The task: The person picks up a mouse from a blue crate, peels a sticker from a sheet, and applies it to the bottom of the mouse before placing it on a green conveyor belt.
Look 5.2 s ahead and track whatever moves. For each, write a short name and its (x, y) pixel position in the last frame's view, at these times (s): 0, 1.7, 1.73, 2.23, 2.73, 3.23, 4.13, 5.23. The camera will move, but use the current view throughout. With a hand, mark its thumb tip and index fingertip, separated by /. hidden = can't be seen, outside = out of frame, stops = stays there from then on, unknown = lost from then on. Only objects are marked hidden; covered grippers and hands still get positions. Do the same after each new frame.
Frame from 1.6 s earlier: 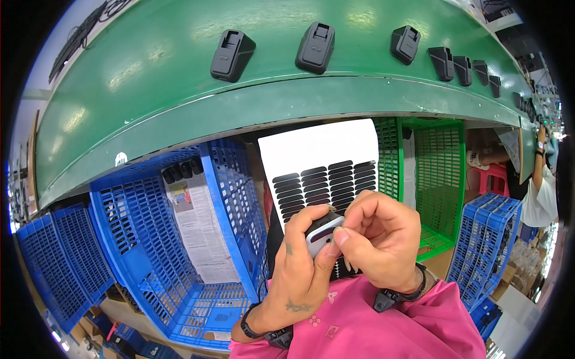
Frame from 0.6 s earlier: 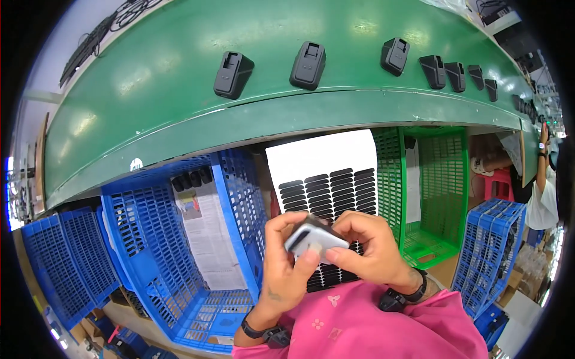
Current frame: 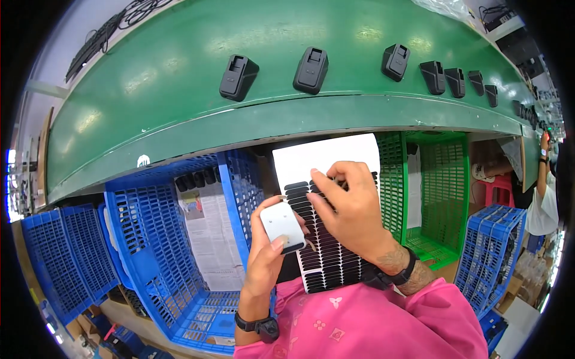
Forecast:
black mouse-like device with grey base: (282, 227) (321, 240) (321, 240) (318, 237) (318, 234) (312, 232) (297, 237) (242, 186)
black oblong sticker: hidden (323, 239) (323, 239) (320, 237) (319, 233) (314, 223) hidden hidden
left hand: (285, 238)/(281, 197) (332, 251)/(316, 214) (332, 251)/(317, 214) (331, 249)/(315, 213) (330, 246)/(313, 210) (318, 239)/(306, 206) (322, 252)/(292, 203) (251, 181)/(248, 187)
right hand: (322, 193)/(322, 174) (343, 235)/(347, 230) (343, 236)/(347, 230) (340, 235)/(344, 228) (337, 228)/(341, 221) (340, 220)/(337, 212) (323, 198)/(315, 206) (456, 182)/(453, 183)

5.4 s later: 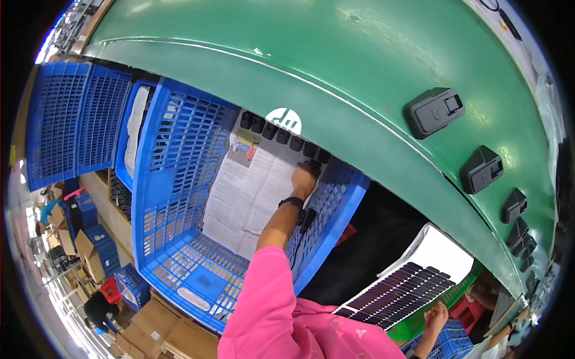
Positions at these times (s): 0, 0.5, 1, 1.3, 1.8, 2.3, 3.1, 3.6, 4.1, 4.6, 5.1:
black mouse-like device with grey base: (312, 168) (311, 168) (315, 180) (318, 192) (329, 227) hidden hidden hidden hidden hidden hidden
black mouse-like device with grey base: (434, 112) (434, 112) (434, 112) (439, 180) (404, 285) (405, 309) (409, 316) (410, 316) (411, 316) (411, 315) (407, 310)
black oblong sticker: hidden hidden hidden hidden hidden (417, 322) (420, 325) (422, 326) (420, 323) (420, 320) (416, 307)
left hand: (319, 169)/(311, 167) (312, 175)/(308, 171) (430, 125)/(437, 74) (455, 201)/(440, 141) (410, 300)/(416, 270) (410, 322)/(423, 294) (416, 329)/(427, 302) (416, 329)/(427, 302) (418, 329)/(429, 302) (418, 327)/(427, 301) (418, 319)/(423, 290)
right hand: (443, 302)/(440, 302) (431, 291)/(427, 292) (450, 288)/(458, 282) (435, 285)/(450, 279) (440, 272)/(443, 272) (435, 325)/(433, 323) (432, 327)/(433, 326) (433, 329)/(435, 325) (431, 324)/(433, 321) (430, 321)/(434, 318) (418, 317)/(417, 313)

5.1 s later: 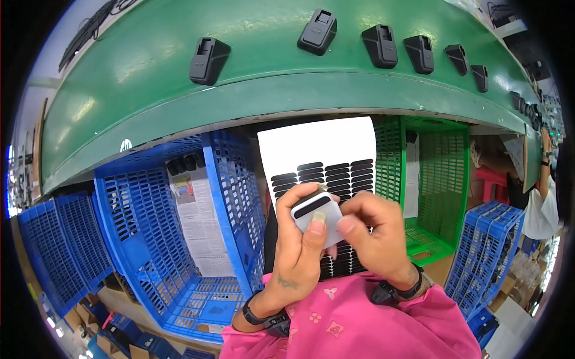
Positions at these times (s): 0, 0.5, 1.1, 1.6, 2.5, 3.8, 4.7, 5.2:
black mouse-like device with grey base: (317, 218) (317, 240) (278, 216) (309, 235) (318, 233) (311, 227) (218, 241) (232, 178)
black oblong sticker: (312, 207) (301, 223) (289, 240) hidden hidden hidden hidden hidden
black oblong sticker: hidden hidden (306, 167) (310, 238) (319, 229) (308, 214) hidden hidden
left hand: (322, 218)/(314, 186) (325, 261)/(313, 199) (316, 238)/(274, 187) (324, 246)/(302, 203) (333, 243)/(314, 202) (319, 236)/(306, 199) (241, 251)/(205, 213) (238, 178)/(229, 180)
right hand: (341, 219)/(347, 217) (332, 213)/(332, 198) (323, 174)/(329, 171) (335, 232)/(341, 226) (339, 224)/(345, 218) (355, 193)/(352, 199) (294, 229)/(281, 225) (432, 186)/(431, 194)

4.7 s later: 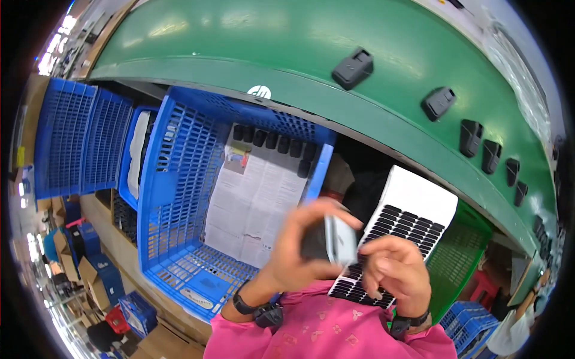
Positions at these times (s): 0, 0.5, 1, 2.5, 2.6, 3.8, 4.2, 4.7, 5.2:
black mouse-like device with grey base: (331, 241) (288, 174) (287, 170) hidden hidden hidden hidden hidden hidden
black mouse-like device with grey base: (353, 68) (353, 68) (353, 68) (393, 236) (395, 239) (407, 269) stops
left hand: (345, 257)/(333, 211) (295, 177)/(284, 173) (292, 176)/(283, 169) (409, 249)/(407, 217) (410, 251)/(408, 219) (418, 277)/(420, 249) stops
right hand: (392, 256)/(379, 249) (448, 265)/(444, 271) (396, 318)/(393, 319) (435, 243)/(439, 246) (437, 248)/(441, 250) (437, 272)/(441, 269) (436, 270)/(439, 268) (438, 269)/(440, 268) (432, 267)/(438, 265)

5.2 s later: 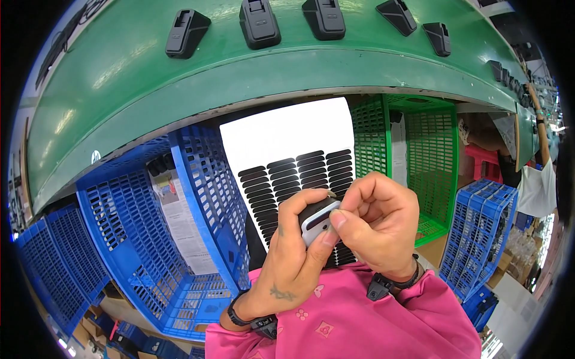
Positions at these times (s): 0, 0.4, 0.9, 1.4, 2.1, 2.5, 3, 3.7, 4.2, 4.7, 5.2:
black mouse-like device with grey base: (320, 221) (304, 220) (294, 255) (253, 220) (282, 237) (283, 253) (303, 251) (310, 237) (309, 236) (308, 235) (303, 231)
black oblong sticker: (319, 220) (296, 207) hidden hidden hidden hidden hidden hidden hidden hidden hidden
black oblong sticker: hidden hidden hidden hidden (311, 226) (308, 214) (323, 192) (311, 245) (308, 242) (308, 238) (303, 234)
left hand: (332, 231)/(318, 194) (306, 217)/(297, 182) (307, 269)/(293, 210) (258, 228)/(258, 202) (308, 244)/(295, 209) (298, 264)/(295, 217) (316, 254)/(315, 212) (326, 246)/(307, 205) (326, 246)/(305, 205) (323, 245)/(304, 205) (309, 245)/(298, 202)
right hand: (338, 217)/(348, 209) (345, 207)/(352, 204) (311, 248)/(310, 230) (286, 176)/(289, 166) (328, 232)/(337, 224) (322, 218)/(325, 203) (341, 195)/(345, 192) (339, 242)/(345, 238) (335, 239)/(343, 234) (333, 231)/(336, 230) (324, 229)/(330, 225)

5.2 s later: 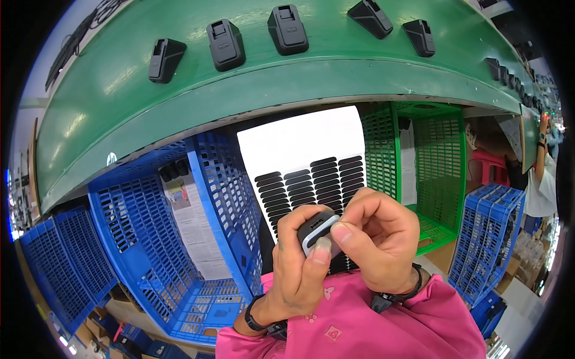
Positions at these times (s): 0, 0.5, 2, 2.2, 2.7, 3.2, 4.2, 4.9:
black mouse-like device with grey base: (319, 232) (312, 236) (216, 179) hidden hidden hidden hidden hidden
black mouse-like device with grey base: (166, 60) (166, 60) (166, 60) (166, 60) (166, 60) (166, 124) (334, 228) (334, 226)
black oblong sticker: (320, 234) (306, 225) hidden hidden hidden hidden hidden hidden
left hand: (326, 245)/(314, 205) (306, 239)/(304, 202) (221, 179)/(218, 183) (218, 181)/(215, 183) (159, 161)/(144, 150) (153, 123)/(140, 95) (349, 240)/(333, 199) (349, 238)/(333, 199)
right hand: (340, 229)/(346, 225) (357, 206)/(357, 196) (433, 156)/(428, 164) (426, 162)/(423, 169) (384, 172)/(383, 157) (330, 174)/(336, 158) (366, 223)/(369, 217) unknown

